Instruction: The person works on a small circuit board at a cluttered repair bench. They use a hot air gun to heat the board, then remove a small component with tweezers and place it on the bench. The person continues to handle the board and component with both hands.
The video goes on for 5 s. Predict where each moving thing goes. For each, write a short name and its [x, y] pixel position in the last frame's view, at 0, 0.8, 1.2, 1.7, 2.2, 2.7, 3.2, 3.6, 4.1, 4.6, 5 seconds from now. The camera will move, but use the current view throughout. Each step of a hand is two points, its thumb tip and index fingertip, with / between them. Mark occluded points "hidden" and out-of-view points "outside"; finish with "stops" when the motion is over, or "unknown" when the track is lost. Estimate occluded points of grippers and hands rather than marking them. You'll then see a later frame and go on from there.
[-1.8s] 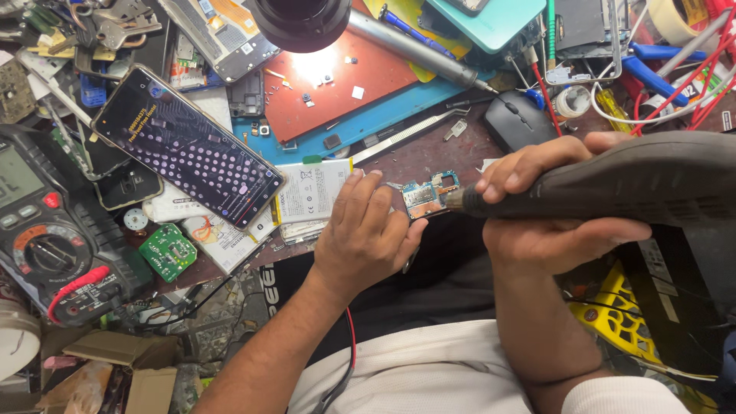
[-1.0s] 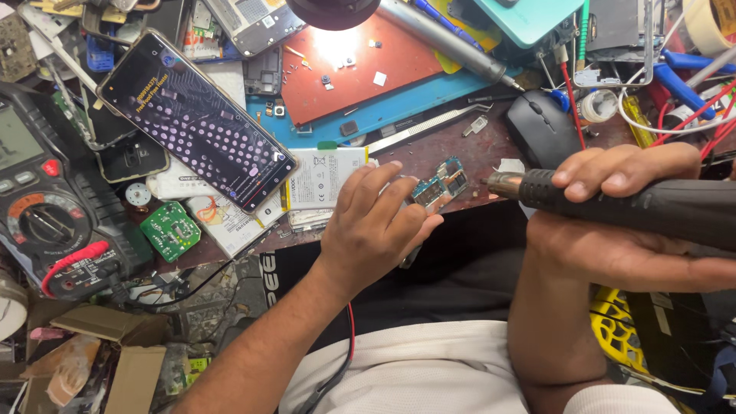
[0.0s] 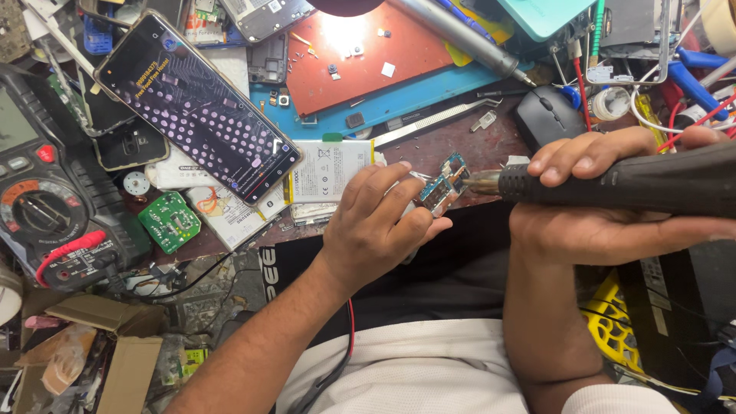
right hand: outside/[687, 132] [735, 258]/[675, 138] outside/[681, 140] [735, 258]/[672, 139] outside/[673, 137] [731, 258]/[683, 136] outside/[685, 136] outside/[701, 133] [732, 246]/[684, 124] [726, 242]/[678, 124] [727, 243]/[684, 122]

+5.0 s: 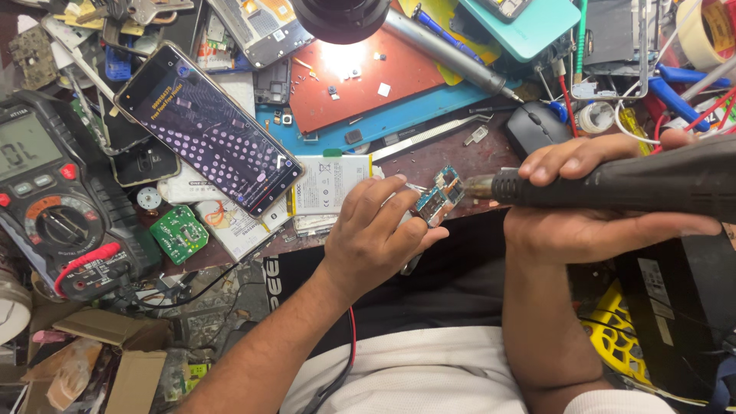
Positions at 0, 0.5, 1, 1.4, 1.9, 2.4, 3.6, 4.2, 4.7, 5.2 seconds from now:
black hot air gun: [621, 186] [622, 186] [622, 185] [614, 190] [616, 187] [618, 186] [621, 183] outside hidden hidden
small blue circuit board: [438, 197] [440, 195] [439, 196] [438, 197] [436, 197] [437, 197] [438, 196] [428, 186] stops
left hand: [445, 234]/[413, 225] [446, 234]/[413, 226] [446, 233]/[413, 226] [445, 233]/[414, 225] [445, 234]/[414, 225] [445, 234]/[413, 226] [443, 232]/[415, 223] [423, 212]/[406, 202] [449, 183]/[414, 183] [441, 157]/[421, 156]
right hand: [712, 247]/[664, 133] [712, 247]/[661, 135] [701, 247]/[646, 137] [709, 247]/[653, 135] [703, 242]/[654, 132] [709, 242]/[657, 132] [718, 228]/[658, 133] unknown

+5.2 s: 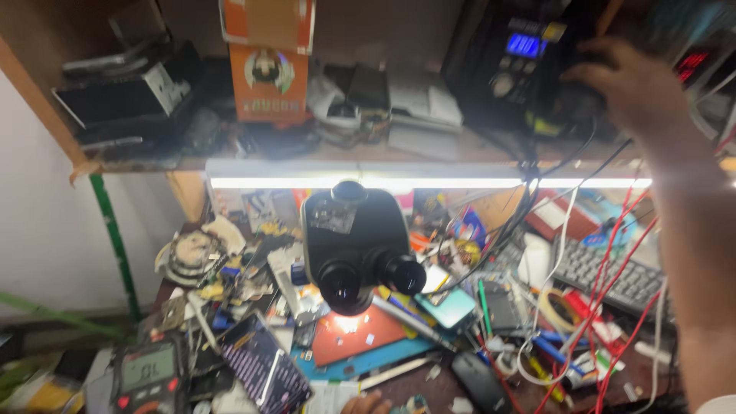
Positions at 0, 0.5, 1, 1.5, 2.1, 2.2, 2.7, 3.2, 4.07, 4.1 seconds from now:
small black cooling fan with red cable: hidden hidden hidden hidden hidden hidden [469, 331] [476, 335] [484, 388] [483, 396]
left hand: [413, 398]/[398, 396] outside outside outside outside outside outside stops
right hand: [602, 90]/[570, 77] [615, 216]/[621, 215] outside [467, 349]/[494, 325] [461, 342]/[485, 302] [463, 344]/[487, 306] [460, 343]/[467, 316] [477, 357]/[472, 327] outside/[471, 356] outside/[467, 360]

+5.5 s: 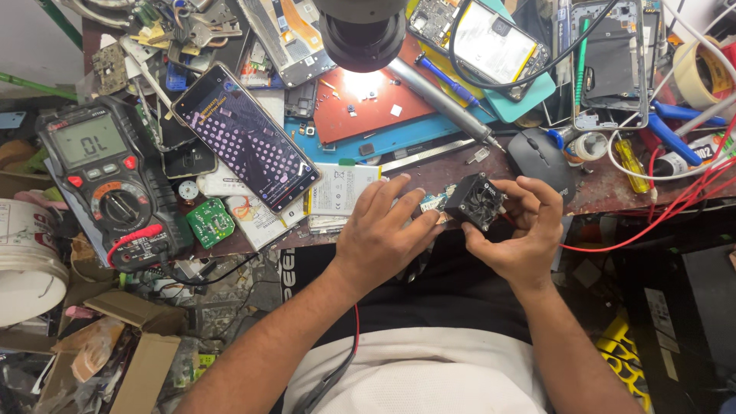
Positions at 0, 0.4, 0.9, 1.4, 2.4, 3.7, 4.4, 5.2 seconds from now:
opened phone with exposed battery: [480, 41] [480, 41] [480, 41] [480, 41] [480, 41] [532, 62] [423, 316] [419, 314]
dark phone motherboard with copper patches: [435, 20] [435, 20] [435, 20] [435, 20] [435, 20] [500, 43] [423, 246] [443, 265]
left hand: [437, 230]/[430, 212] [438, 230]/[430, 213] [438, 242]/[429, 212] [436, 241]/[427, 214] [439, 238]/[426, 213] [454, 257]/[437, 222] [370, 244]/[461, 232] [403, 275]/[463, 234]
right hand: [466, 225]/[523, 176] [464, 225]/[515, 181] [462, 227]/[512, 186] [457, 226]/[507, 187] [519, 99]/[527, 81] [514, 119]/[571, 53] [458, 311]/[509, 288] [461, 288]/[493, 267]

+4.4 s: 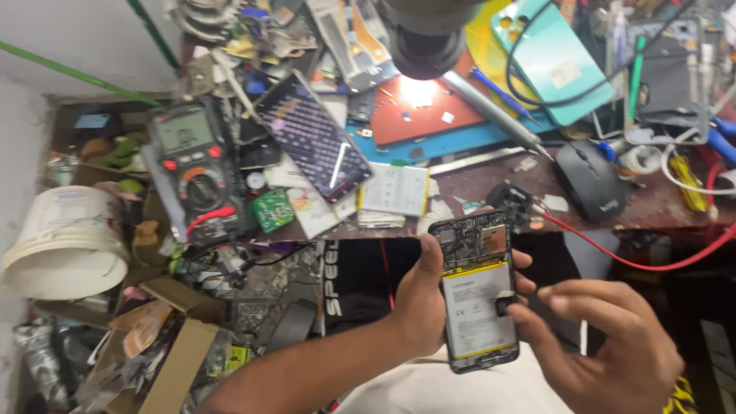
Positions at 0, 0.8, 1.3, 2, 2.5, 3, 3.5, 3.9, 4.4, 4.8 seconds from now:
opened phone with exposed battery: [477, 293] [483, 301] [483, 307] [481, 318] [481, 311] [478, 320] [479, 319] [481, 314] [522, 363] [564, 182]
dark phone motherboard with copper patches: [471, 241] [493, 259] [498, 266] [504, 271] [504, 269] [506, 274] [499, 277] [542, 277] [720, 270] outside
left hand: [419, 238]/[507, 235] [451, 267]/[509, 237] [460, 270]/[511, 243] [469, 280]/[519, 251] [477, 284]/[518, 247] [478, 272]/[523, 254] [477, 277]/[518, 253] [461, 253]/[516, 256] [534, 373]/[527, 337] [547, 216]/[526, 149]
right hand: [502, 310]/[557, 289] [506, 288]/[541, 267] [501, 301]/[540, 271] [490, 310]/[524, 280] [483, 309]/[513, 281] [482, 310]/[517, 279] [507, 276]/[512, 259] [579, 293]/[594, 291] outside outside

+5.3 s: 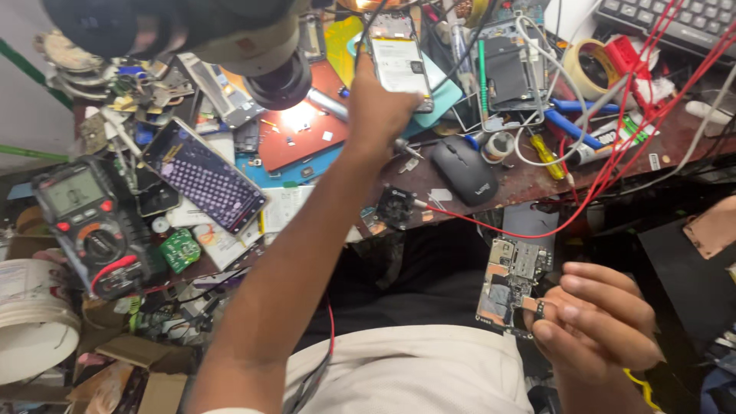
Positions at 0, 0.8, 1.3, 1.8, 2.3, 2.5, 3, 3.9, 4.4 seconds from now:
dark phone motherboard with copper patches: [513, 285] [474, 312] [339, 326] [316, 327] [294, 346] [290, 352] [282, 347] [277, 345] [274, 350]
left hand: [418, 97]/[392, 55] [416, 250]/[455, 247] [286, 293]/[355, 295] [240, 303]/[321, 306] [212, 366]/[302, 317] [214, 381]/[296, 323] [234, 375]/[295, 316] [229, 381]/[278, 319] [204, 406]/[263, 329]
right hand: [524, 305]/[537, 319] [474, 321]/[507, 340] [368, 331]/[361, 341] [353, 347]/[351, 347] [331, 361]/[329, 346] [328, 355]/[316, 351] [310, 351]/[300, 342] [305, 356]/[306, 346] [311, 362]/[310, 342]

